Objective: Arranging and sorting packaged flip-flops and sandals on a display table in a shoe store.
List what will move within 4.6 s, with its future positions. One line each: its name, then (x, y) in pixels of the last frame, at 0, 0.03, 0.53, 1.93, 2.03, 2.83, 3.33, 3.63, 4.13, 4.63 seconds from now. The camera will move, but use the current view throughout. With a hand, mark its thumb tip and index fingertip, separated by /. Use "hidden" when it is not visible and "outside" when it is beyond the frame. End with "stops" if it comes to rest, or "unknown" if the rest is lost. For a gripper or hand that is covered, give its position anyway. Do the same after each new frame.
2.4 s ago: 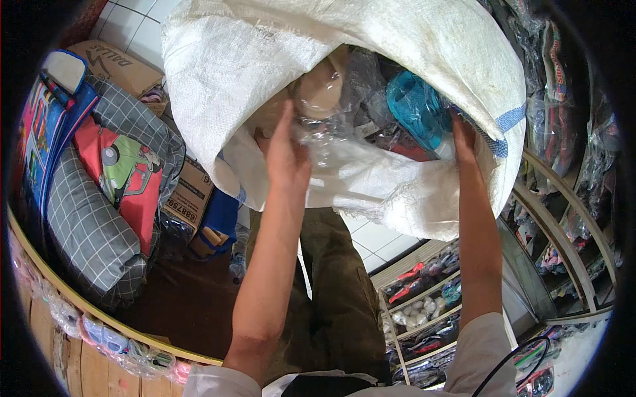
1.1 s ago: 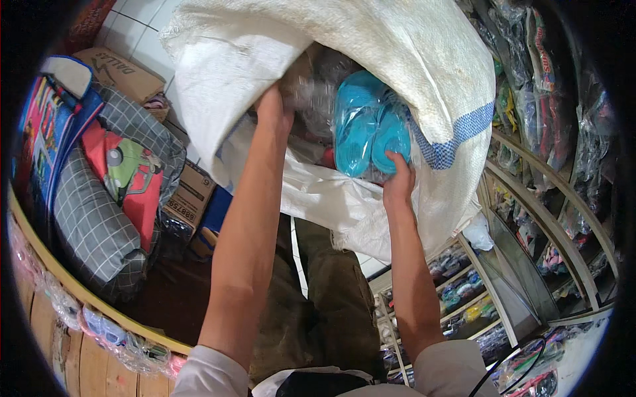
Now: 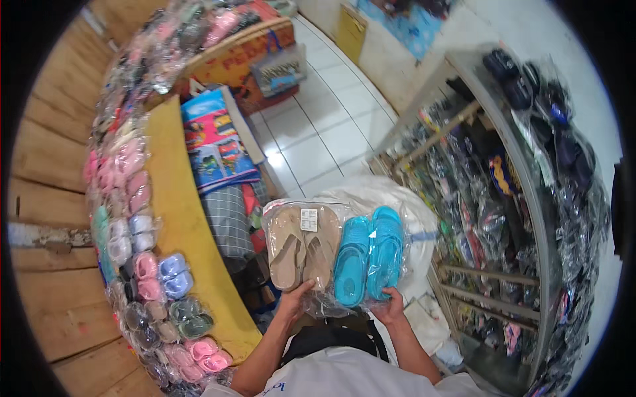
bagged beige flip-flops: (302, 248) (296, 246) (203, 245) (178, 230) (181, 224) (197, 225) (175, 221) (167, 221) stops
bagged turquoise slides: (368, 257) (365, 254) (257, 214) (173, 180) (169, 179) (160, 179) (149, 155) stops
left hand: (311, 281)/(308, 269) (306, 282)/(302, 268) (232, 277)/(229, 264) (194, 219)/(198, 219) (197, 213)/(201, 213) (211, 226)/(221, 240) (186, 231)/(187, 226) (177, 228)/(178, 222) (175, 231)/(175, 224) (176, 225)/(185, 223)
right hand: (384, 289)/(374, 275) (381, 288)/(371, 274) (293, 241)/(279, 230) (188, 166)/(192, 144) (187, 164)/(186, 135) (195, 182)/(174, 187) (180, 158)/(168, 154) (170, 191)/(187, 200) (175, 201)/(180, 206) (167, 202)/(173, 208)

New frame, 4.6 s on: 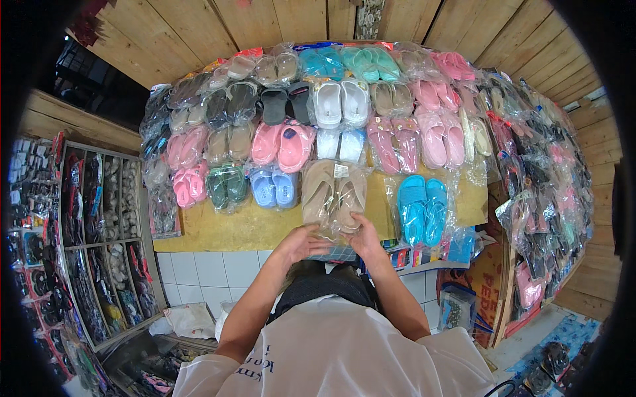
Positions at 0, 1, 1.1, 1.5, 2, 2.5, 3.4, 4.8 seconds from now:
bagged beige flip-flops: (334, 198) (331, 214) (327, 213) (333, 206) (338, 176) (335, 182) (333, 178) (334, 176)
left hand: (319, 226)/(321, 229) (318, 234)/(321, 230) (316, 234)/(320, 230) (323, 225)/(326, 222) (327, 182)/(331, 184) (301, 213)/(282, 195) (325, 217)/(326, 189) (387, 222)/(386, 217)
right hand: (354, 213)/(348, 209) (360, 149)/(363, 156) (353, 145)/(355, 153) (355, 127)/(349, 129) (358, 169)/(378, 161) (352, 190)/(359, 176) (339, 154)/(343, 134) (422, 241)/(432, 230)

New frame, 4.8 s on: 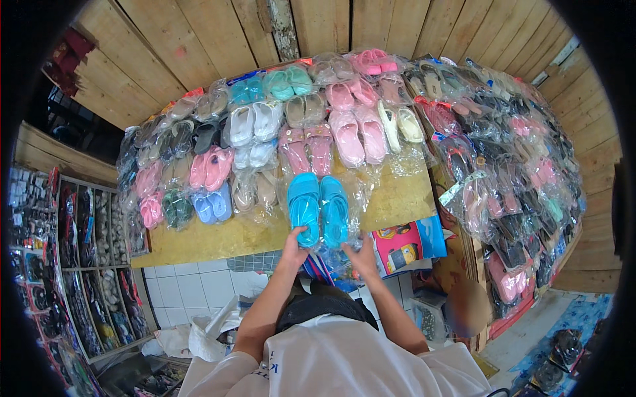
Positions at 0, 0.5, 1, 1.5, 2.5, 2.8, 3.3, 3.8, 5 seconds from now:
bagged turquoise slides: (318, 209) (308, 192) (318, 195) (315, 206) (328, 213) (329, 213) (324, 205) (316, 205) (305, 208)
left hand: (304, 226)/(308, 222) (285, 201)/(298, 199) (288, 224)/(293, 213) (300, 248)/(304, 248) (314, 247)/(319, 232) (321, 248)/(326, 233) (306, 245)/(307, 241) (294, 231)/(303, 225) (323, 228)/(303, 214)
right hand: (345, 242)/(360, 230) (362, 221)/(350, 221) (353, 205)/(348, 206) (344, 214)/(352, 212) (367, 264)/(377, 248) (363, 244)/(359, 248) (347, 218)/(341, 216) (343, 221)/(338, 216) (330, 167)/(346, 168)

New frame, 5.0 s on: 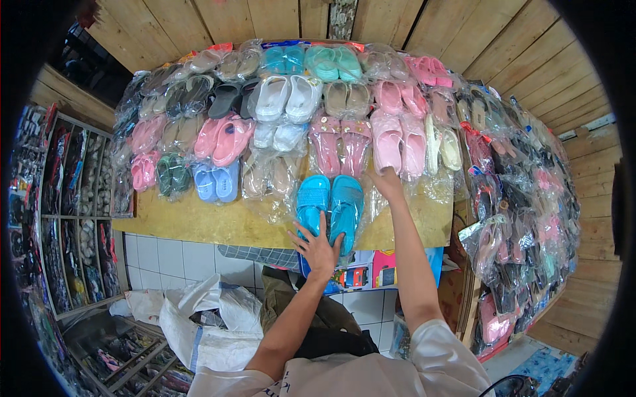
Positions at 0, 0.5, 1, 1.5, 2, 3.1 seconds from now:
bagged turquoise slides: (329, 211) (335, 216) (339, 184) (330, 182) (333, 177) (335, 175)
left hand: (340, 236)/(321, 216) (340, 238)/(332, 220) (336, 184)/(329, 170) (354, 194)/(322, 172) (356, 182)/(329, 163) (252, 260)/(240, 248)
right hand: (364, 171)/(377, 176) (345, 132)/(347, 136) (369, 178)/(389, 174) (356, 165)/(362, 156) (364, 191)/(383, 177) (304, 228)/(313, 208)

